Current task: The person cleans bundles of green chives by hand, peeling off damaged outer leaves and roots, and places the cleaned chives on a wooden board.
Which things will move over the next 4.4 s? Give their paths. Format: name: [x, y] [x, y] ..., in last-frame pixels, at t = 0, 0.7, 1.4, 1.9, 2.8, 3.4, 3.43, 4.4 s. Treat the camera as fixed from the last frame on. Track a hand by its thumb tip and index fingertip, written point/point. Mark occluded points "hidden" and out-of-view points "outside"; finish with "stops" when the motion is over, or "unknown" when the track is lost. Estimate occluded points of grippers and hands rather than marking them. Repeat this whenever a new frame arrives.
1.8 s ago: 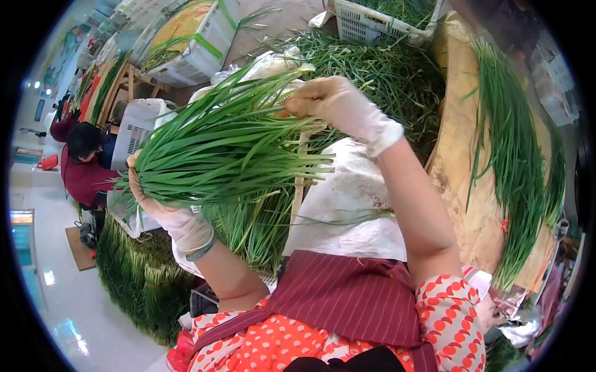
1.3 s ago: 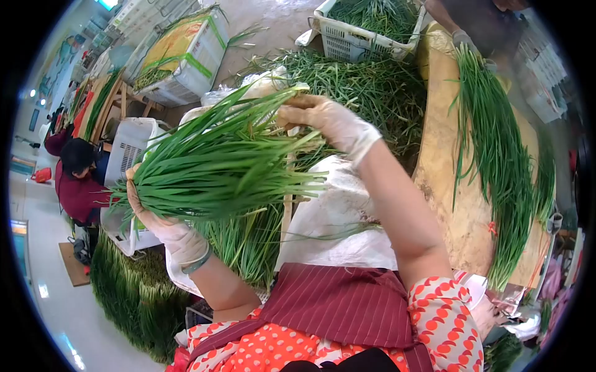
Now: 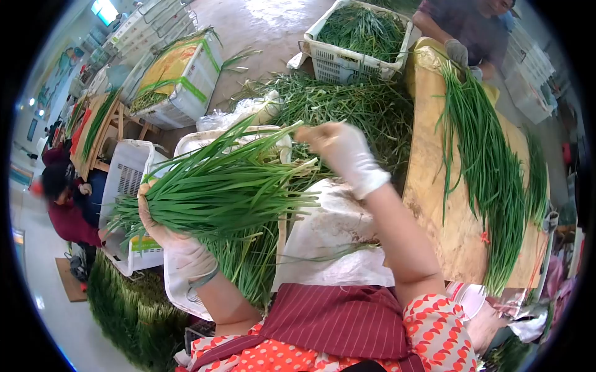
bunch of green chives: [214, 191] [213, 197] [207, 189] [210, 194] [203, 208] [210, 210] [211, 210] [209, 219]
left hand: [144, 199]/[143, 190] [141, 211]/[139, 202] [129, 218]/[128, 203] [132, 215]/[130, 216] [122, 228]/[130, 245] [128, 228]/[130, 239] [128, 228]/[131, 239] [126, 252]/[122, 249]
right hand: [300, 137]/[309, 137] [345, 172]/[327, 159] [285, 160]/[281, 163] [444, 91]/[435, 85] [273, 157]/[271, 157] [358, 144]/[359, 144] [356, 145]/[357, 141] [331, 150]/[333, 125]

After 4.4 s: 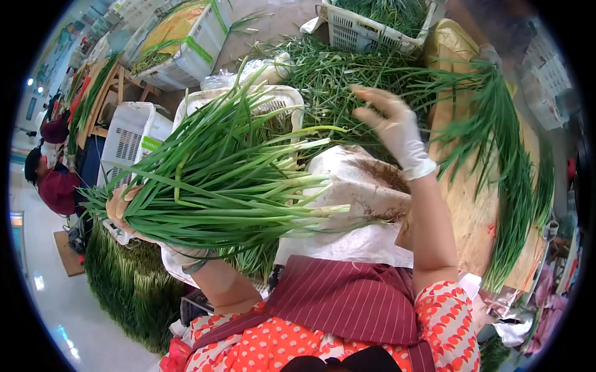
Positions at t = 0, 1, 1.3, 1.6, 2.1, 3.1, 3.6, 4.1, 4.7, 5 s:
bunch of green chives: [212, 184] [207, 197] [209, 198] [209, 190] [210, 192] [204, 186] [206, 184] [204, 186] [220, 177] [217, 173]
left hand: [118, 223]/[114, 221] [119, 208]/[127, 232] [121, 224]/[130, 231] [126, 218]/[133, 234] [125, 210]/[131, 201] [109, 215]/[109, 197] [107, 216]/[111, 191] [121, 189]/[113, 190] [138, 183]/[135, 176] [138, 181]/[142, 172]
right hand: [357, 114]/[361, 87] [380, 94]/[377, 78] [268, 122]/[258, 113] [292, 99]/[294, 90] [336, 142]/[330, 140] [342, 143]/[341, 124] [304, 147]/[295, 145] [341, 151]/[336, 118] [314, 166]/[304, 154] [422, 98]/[419, 89]

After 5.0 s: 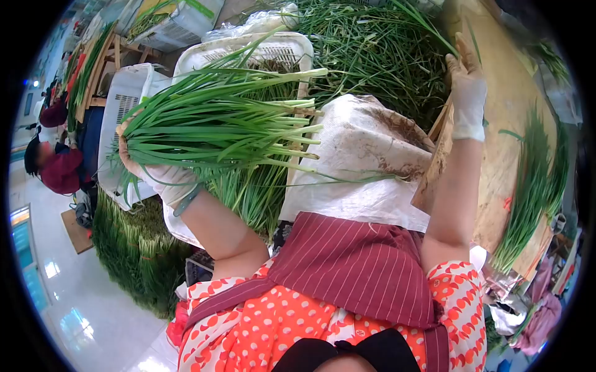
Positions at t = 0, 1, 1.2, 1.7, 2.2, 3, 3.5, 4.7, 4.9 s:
bunch of green chives: [212, 119] [217, 104] [220, 102] [221, 101] [218, 98] [221, 24] outside [254, 30] [256, 52]
left hand: [126, 137]/[128, 126] [126, 131]/[128, 118] [126, 127]/[127, 113] [124, 130]/[125, 119] [118, 121]/[122, 104] [123, 9]/[119, 5] [129, 14]/[127, 11] [137, 10]/outside [147, 41]/[159, 31]
right hand: [447, 45]/[444, 36] [396, 59]/[398, 53] [322, 96]/[322, 75] [375, 93]/[368, 97] [313, 124]/[301, 89] [376, 90]/[366, 86] [334, 80]/[337, 74] [390, 54]/[374, 60] [404, 61]/[388, 67]

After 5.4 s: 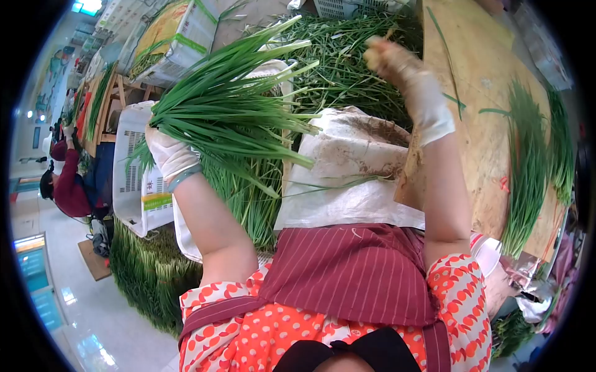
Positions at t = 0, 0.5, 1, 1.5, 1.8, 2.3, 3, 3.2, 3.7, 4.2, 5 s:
bunch of green chives: [228, 100] [226, 101] [220, 109] [220, 108] [223, 103] [231, 99] [238, 99] [238, 98] [238, 99] [236, 92] [255, 81]
left hand: [167, 107]/[171, 99] [154, 113]/[164, 99] [146, 126]/[154, 113] [151, 117]/[159, 106] [155, 114]/[161, 103] [150, 106]/[157, 95] [161, 93]/[166, 85] [155, 95]/[161, 85] [159, 90]/[157, 83] [155, 85]/[159, 79] [164, 81]/[163, 69]
right hand: [388, 48]/[374, 41] [319, 95]/[311, 80] [408, 46]/[410, 38] [291, 90]/[284, 69] [316, 106]/[311, 102] [317, 78]/[314, 88] [296, 77]/[286, 59] [317, 95]/[315, 85] [291, 109]/[284, 90] [287, 92]/[289, 88] [362, 117]/[366, 77]

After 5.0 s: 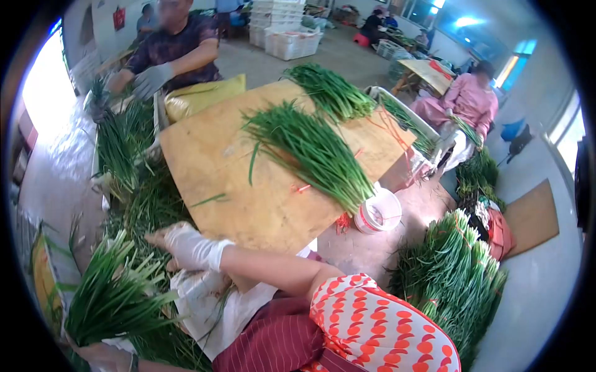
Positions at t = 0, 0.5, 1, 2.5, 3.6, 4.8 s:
bunch of green chives: [114, 293] [109, 285] [84, 239] [98, 233] [92, 235] [70, 274]
left hand: [75, 319]/[69, 311] [82, 240]/[77, 232] [38, 241]/[33, 234] [32, 236]/[25, 231] unknown
right hand: [171, 268]/[153, 244] [186, 228]/[190, 193] [175, 189]/[173, 191] [150, 190]/[144, 192] [144, 264]/[139, 278] [179, 187]/[177, 187]

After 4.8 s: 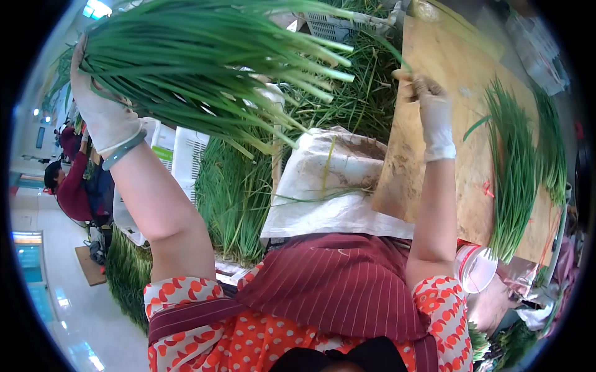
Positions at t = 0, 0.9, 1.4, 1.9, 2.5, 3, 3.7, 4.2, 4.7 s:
bunch of green chives: [191, 67] [187, 126] [187, 141] [190, 142] [199, 151] [195, 146] [205, 143] [202, 150] [192, 151]
left hand: [94, 49]/[101, 31] [100, 124]/[103, 126] [94, 141]/[99, 138] [99, 149]/[107, 151] [109, 159]/[109, 159] [115, 149]/[116, 150] [120, 155]/[122, 158] [124, 155]/[127, 144] [114, 168]/[118, 160]
right hand: [400, 84]/[395, 81] [306, 189]/[286, 170] [288, 121]/[279, 115] [196, 142]/[199, 134] [330, 37]/[317, 32] [259, 162]/[249, 152] [338, 83]/[333, 80] [293, 143]/[292, 132] [411, 62]/[405, 60]

